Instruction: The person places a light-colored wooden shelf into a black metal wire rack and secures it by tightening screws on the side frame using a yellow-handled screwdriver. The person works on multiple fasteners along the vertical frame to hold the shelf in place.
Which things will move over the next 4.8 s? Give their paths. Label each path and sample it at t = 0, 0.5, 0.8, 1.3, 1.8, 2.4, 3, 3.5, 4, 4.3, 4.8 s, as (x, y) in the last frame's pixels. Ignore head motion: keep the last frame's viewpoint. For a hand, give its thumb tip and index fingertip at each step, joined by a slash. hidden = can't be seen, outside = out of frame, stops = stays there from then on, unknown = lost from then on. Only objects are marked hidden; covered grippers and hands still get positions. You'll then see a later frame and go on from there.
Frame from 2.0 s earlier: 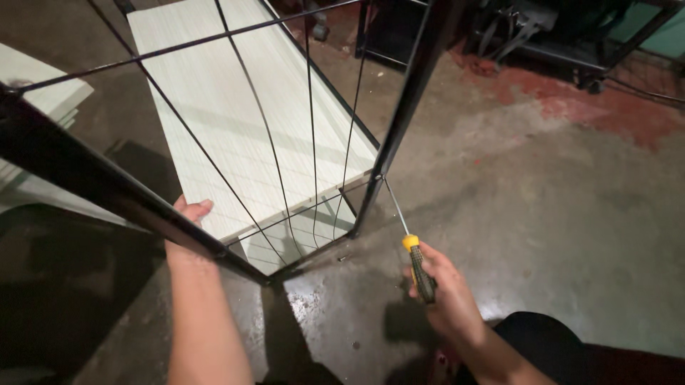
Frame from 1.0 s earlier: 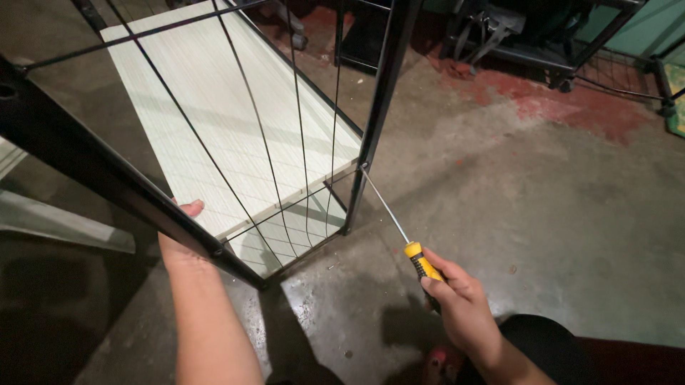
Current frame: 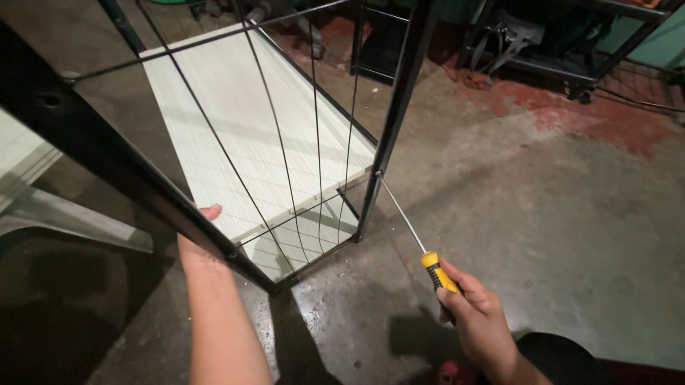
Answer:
yellow-handled screwdriver: (429, 260) (429, 258) (431, 258) (437, 254) (433, 250) (433, 243) (436, 237) (445, 232) (445, 229) (450, 243) (446, 233)
light-colored wooden shelf board: (255, 130) (255, 131) (253, 128) (254, 132) (253, 136) (249, 134) (253, 134) (249, 137) (254, 144) (252, 141) (250, 134)
right hand: (442, 293)/(439, 266) (441, 291)/(439, 262) (442, 293)/(440, 262) (460, 287)/(447, 258) (447, 279)/(437, 250) (443, 280)/(441, 237) (451, 268)/(442, 239) (457, 265)/(458, 233) (463, 260)/(453, 235) (474, 274)/(461, 243) (459, 262)/(455, 231)

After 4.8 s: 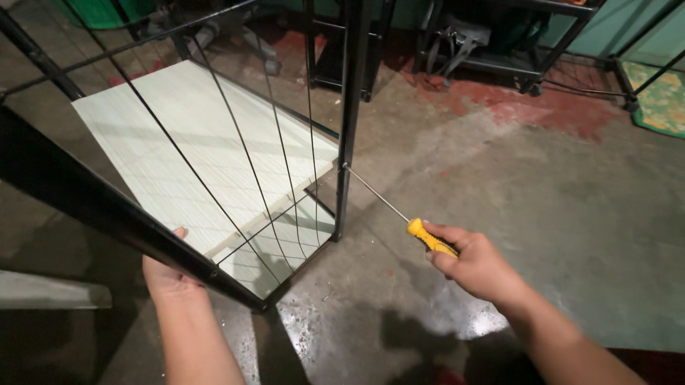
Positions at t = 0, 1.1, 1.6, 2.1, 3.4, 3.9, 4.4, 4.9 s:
yellow-handled screwdriver: (415, 227) (420, 217) (421, 225) (417, 222) (409, 252) (384, 76) (430, 112) (427, 152)
light-colored wooden shelf board: (207, 153) (206, 152) (206, 149) (212, 158) (226, 139) (224, 158) (261, 135) (286, 116)
black metal wire rack: (243, 167) (243, 167) (243, 167) (243, 167) (243, 167) (230, 159) (247, 130) (269, 102)
left hand: (179, 232)/(168, 233) (181, 226)/(169, 229) (182, 228)/(171, 227) (179, 225)/(170, 232) (189, 207)/(193, 198) (177, 221)/(180, 216) (205, 193)/(205, 183) (225, 152)/(240, 133)
right hand: (430, 253)/(423, 224) (434, 248)/(423, 218) (441, 266)/(426, 225) (433, 245)/(427, 218) (421, 278)/(423, 254) (377, 97)/(354, 90) (394, 116)/(395, 114) (392, 144)/(401, 142)

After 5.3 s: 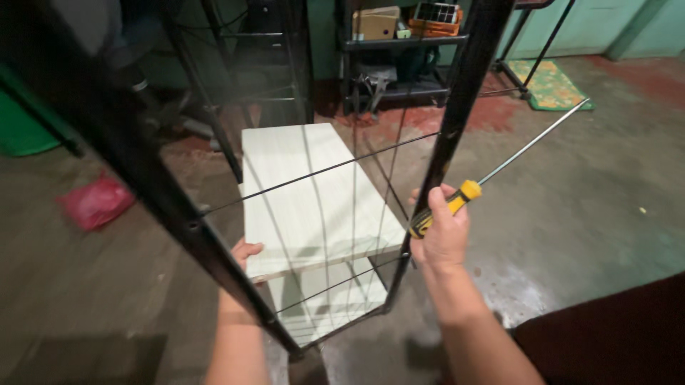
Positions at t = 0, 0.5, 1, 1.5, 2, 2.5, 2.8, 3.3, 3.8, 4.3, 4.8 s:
yellow-handled screwdriver: (471, 189) (458, 175) (455, 163) (455, 164) (461, 168) (478, 184) (463, 189) (467, 206) (467, 211) (465, 200) (461, 184)
light-colored wooden shelf board: (308, 198) (306, 200) (302, 191) (304, 198) (307, 207) (321, 195) (295, 192) (298, 187) (306, 178) (313, 182) (315, 210)
black metal wire rack: (316, 198) (312, 193) (311, 188) (302, 190) (316, 186) (337, 196) (328, 195) (333, 199) (327, 187) (316, 187) (311, 195)
left hand: (258, 246)/(262, 229) (253, 240)/(255, 233) (249, 235)/(254, 235) (251, 240)/(259, 235) (253, 211)/(271, 208) (251, 211)/(270, 207) (254, 215)/(269, 208) (258, 209)/(277, 199) (252, 202)/(271, 192) (256, 209)/(275, 203) (259, 226)/(279, 222)
right hand: (436, 191)/(439, 186) (425, 176)/(426, 173) (422, 169)/(424, 162) (424, 173)/(429, 167) (429, 172)/(432, 166) (445, 188)/(452, 181) (432, 193)/(435, 187) (436, 211)/(444, 201) (433, 217)/(440, 208) (431, 210)/(440, 201) (424, 194)/(430, 182)

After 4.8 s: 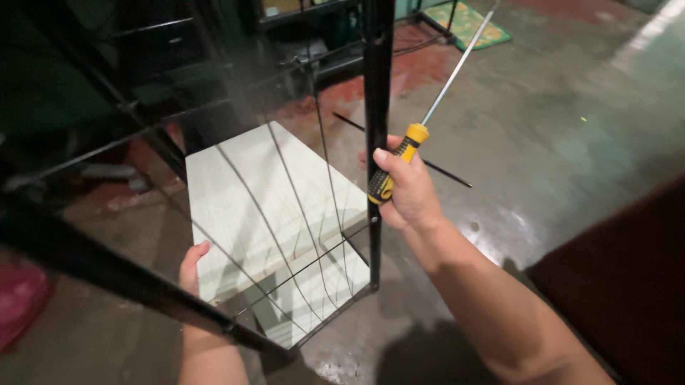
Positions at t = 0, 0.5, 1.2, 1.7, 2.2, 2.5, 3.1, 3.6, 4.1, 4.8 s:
yellow-handled screwdriver: (417, 133) (423, 135) (443, 300) (440, 304) (440, 302) (440, 301) (440, 299) (445, 291) (442, 284) (444, 281)
light-colored wooden shelf board: (268, 207) (260, 199) (267, 197) (268, 200) (265, 198) (267, 192) (268, 193) (267, 193) (265, 193) (262, 194)
black metal wire rack: (257, 192) (251, 198) (261, 207) stops
left hand: (207, 247)/(231, 234) (199, 238)/(218, 224) (205, 238)/(223, 218) (205, 239)/(221, 219) (203, 240)/(219, 220) (205, 233)/(225, 221) (204, 231)/(220, 220) (204, 233)/(232, 228) (205, 232)/(225, 223) (196, 235)/(214, 224)
right hand: (380, 155)/(383, 140) (388, 157)/(393, 130) (461, 334)/(449, 308) (458, 340)/(444, 312) (460, 337)/(446, 308) (459, 336)/(446, 308) (458, 332)/(447, 306) (483, 319)/(457, 293) (453, 332)/(455, 301) (464, 329)/(455, 283)

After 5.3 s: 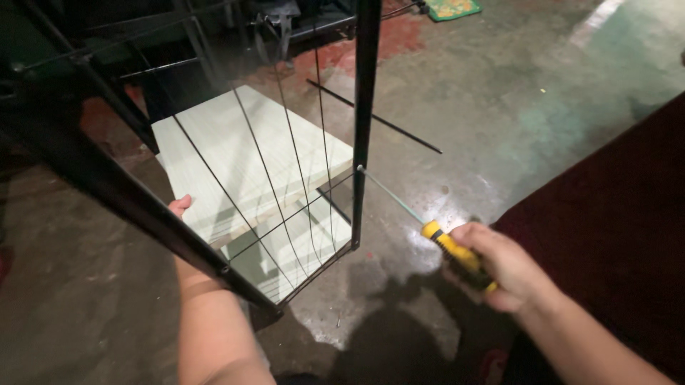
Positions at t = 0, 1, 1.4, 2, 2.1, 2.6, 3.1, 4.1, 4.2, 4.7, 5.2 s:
right hand: (462, 235)/(459, 237) (447, 254)/(438, 232) (464, 237)/(454, 228) (442, 272)/(432, 241) (457, 251)/(440, 223) (450, 261)/(432, 231) (441, 265)/(433, 244) (453, 264)/(443, 252) (447, 271)/(439, 257) (441, 271)/(436, 257) (455, 264)/(434, 244)

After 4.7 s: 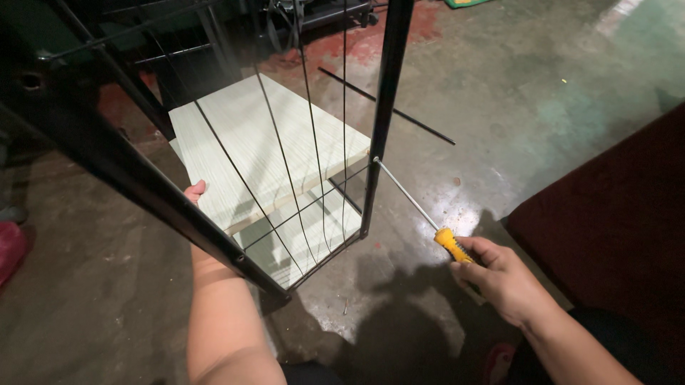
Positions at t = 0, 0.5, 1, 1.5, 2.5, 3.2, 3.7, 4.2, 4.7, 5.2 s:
yellow-handled screwdriver: (444, 236) (438, 231) (445, 217) (448, 228) (439, 232) (444, 232) (459, 224) (443, 242) stops
right hand: (454, 266)/(448, 251) (470, 259)/(447, 238) (459, 266)/(446, 224) (472, 264)/(447, 233) (460, 252)/(441, 222) (452, 264)/(445, 236) (466, 246)/(471, 223) (453, 258)/(439, 251) (447, 253)/(435, 249) (448, 256)/(434, 249)

